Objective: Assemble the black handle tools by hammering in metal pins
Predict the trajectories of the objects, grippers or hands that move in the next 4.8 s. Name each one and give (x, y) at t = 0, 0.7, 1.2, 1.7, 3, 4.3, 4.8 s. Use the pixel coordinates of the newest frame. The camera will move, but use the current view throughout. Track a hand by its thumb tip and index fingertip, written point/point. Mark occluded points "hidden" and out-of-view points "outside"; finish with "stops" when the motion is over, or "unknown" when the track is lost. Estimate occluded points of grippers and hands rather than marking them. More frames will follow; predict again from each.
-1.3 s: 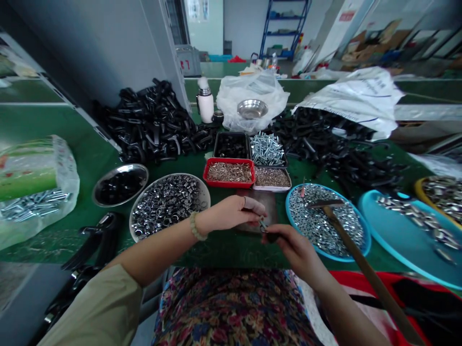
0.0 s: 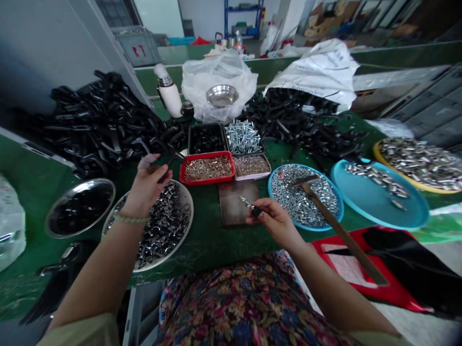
wooden-handled hammer: (335, 224) (335, 224) (335, 224) (335, 224) (335, 224) (298, 195) (279, 194)
bolt with black sleeve: (252, 208) (249, 225) (267, 234) hidden hidden hidden hidden
chrome ring: (252, 209) (247, 225) (263, 233) hidden hidden hidden hidden
curved black handle: (162, 173) (232, 216) (247, 224) (239, 217) (239, 206) stops
left hand: (166, 167)/(158, 156) (243, 209)/(233, 200) (259, 237)/(247, 214) (247, 224)/(237, 192) (242, 217)/(241, 198) (242, 216)/(239, 194) (241, 216)/(246, 200)
right hand: (258, 212)/(255, 207) (258, 229)/(247, 222) (267, 233)/(260, 220) (250, 223)/(255, 217) (221, 165)/(218, 163) (296, 199)/(295, 190) (276, 199)/(271, 188)

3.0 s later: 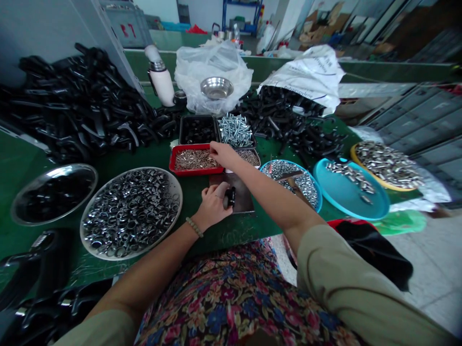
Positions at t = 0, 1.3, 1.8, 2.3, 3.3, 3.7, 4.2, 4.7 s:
wooden-handled hammer: (296, 187) (283, 187) (267, 183) (320, 203) stops
curved black handle: (228, 196) (229, 198) (231, 198) (236, 190) (227, 189) (235, 200) (237, 200) (240, 214)
left hand: (230, 206)/(231, 189) (230, 206)/(229, 185) (230, 206)/(236, 190) (237, 176)/(234, 168) (240, 192)/(227, 170) (249, 200)/(248, 192) (242, 190)/(236, 187) (247, 187)/(246, 191)
right hand: (213, 155)/(210, 154) (281, 190)/(281, 183) (264, 189)/(260, 180) (372, 197)/(368, 193) (240, 185)/(237, 182) (246, 194)/(237, 193) (308, 154)/(310, 150) (267, 178)/(261, 192)

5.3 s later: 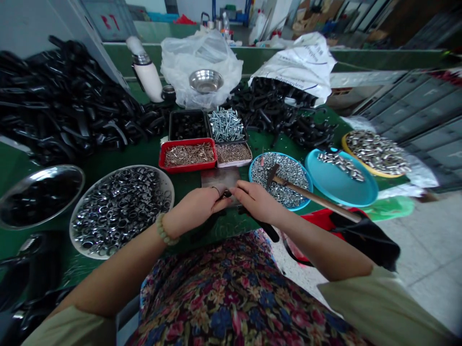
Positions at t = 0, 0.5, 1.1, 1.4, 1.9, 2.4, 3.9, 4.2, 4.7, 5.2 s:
wooden-handled hammer: (308, 194) (308, 194) (308, 194) (308, 194) (308, 194) (308, 194) (253, 179) (277, 180) (308, 200) (308, 200)
curved black handle: (222, 199) (219, 219) (217, 209) (214, 203) (211, 197) (211, 197) (223, 198) (226, 197) (219, 191) (217, 196)
curved black lever handle: (266, 227) (256, 225) (236, 203) (220, 180) (215, 183) (215, 183) (225, 181) (217, 182) (230, 201) (230, 202)
silver metal nozzle: (227, 193) (230, 191) (220, 186) (224, 188) (230, 190) (230, 190) (232, 188) (232, 187) (226, 183) (227, 183)
left hand: (230, 200)/(220, 202) (237, 195)/(231, 198) (223, 191)/(224, 182) (221, 201)/(226, 196) (193, 149)/(197, 149) (196, 150)/(198, 146) (220, 199)/(225, 189) (218, 197)/(226, 187) (218, 187)/(213, 191) (229, 149)/(228, 152)
right hand: (230, 189)/(240, 200) (235, 185)/(240, 198) (237, 168)/(228, 181) (200, 152)/(201, 151) (217, 155)/(211, 152) (238, 184)/(235, 184) (248, 182)/(245, 179) (277, 183)/(278, 176) (231, 152)/(232, 152) (234, 149)/(233, 150)

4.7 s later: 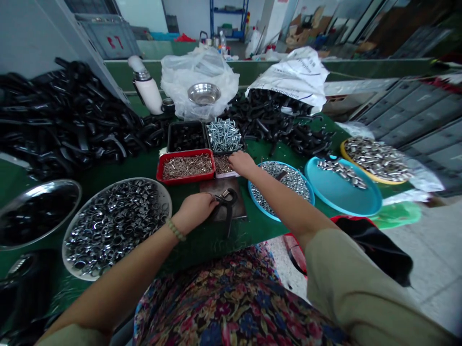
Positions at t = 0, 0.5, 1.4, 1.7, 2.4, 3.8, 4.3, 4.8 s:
wooden-handled hammer: (283, 177) (283, 177) (283, 177) (283, 177) (283, 177) (243, 183) (235, 198) (262, 190)
left hand: (216, 200)/(211, 203) (226, 160)/(227, 162) (226, 158)/(227, 158) (220, 178)/(224, 176) (223, 198)/(220, 198) (221, 211)/(222, 203) (222, 161)/(224, 163) (228, 157)/(228, 158)
right hand: (230, 163)/(230, 162) (232, 160)/(232, 161) (230, 188)/(229, 191) (230, 191)/(230, 193) (245, 196)/(237, 190) (240, 189)/(236, 179) (238, 205)/(233, 196) (259, 195)/(257, 186)

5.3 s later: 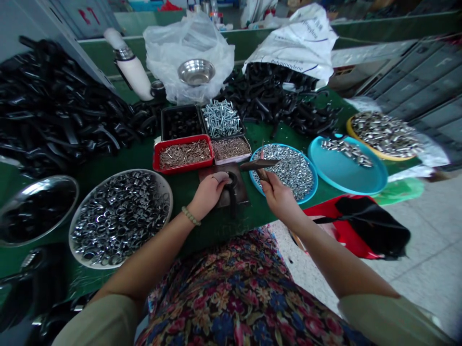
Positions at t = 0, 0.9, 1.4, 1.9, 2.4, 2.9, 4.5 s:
wooden-handled hammer: (264, 178) (284, 194) (289, 194) (289, 196) (244, 190) (255, 188) (277, 178)
curved black handle: (223, 185) (227, 194) (227, 194) (227, 194) (212, 198) (219, 189) (215, 198)
curved black lever handle: (233, 194) (239, 182) (239, 182) (239, 182) (231, 199) stops
left hand: (227, 181)/(231, 181) (258, 208)/(256, 206) (249, 205)/(250, 199) (247, 195)/(248, 195) (214, 184)/(214, 180) (225, 187)/(224, 186) (63, 178)/(47, 194)
right hand: (262, 182)/(258, 174) (275, 182)/(270, 176) (280, 183)/(276, 175) (280, 185)/(276, 177) (242, 191)/(237, 184) (251, 188)/(247, 181) (239, 193)/(247, 195)

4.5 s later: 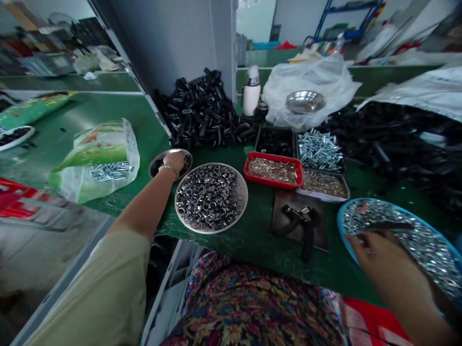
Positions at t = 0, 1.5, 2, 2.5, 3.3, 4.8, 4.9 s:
wooden-handled hammer: (404, 252) (450, 304) stops
curved black handle: (289, 224) (294, 229) (143, 201) (146, 206) hidden hidden hidden
curved black lever handle: (308, 235) (313, 234) (158, 204) (158, 207) hidden hidden hidden
silver bolt: hidden hidden hidden hidden (324, 192) (296, 238) (303, 242)
small black sleeve: hidden hidden hidden hidden (309, 180) (301, 251) (329, 261)
left hand: (192, 153)/(183, 159) (298, 238)/(299, 227) (150, 199)/(146, 201) (173, 178)/(168, 169) (305, 174)/(306, 171) (262, 201)/(259, 198) (299, 231)/(291, 212)
right hand: (329, 237)/(334, 244) (313, 242)/(307, 228) (305, 158)/(309, 162) (310, 159)/(309, 156) (330, 197)/(325, 193) (306, 259)/(294, 249) (314, 266)/(298, 250)

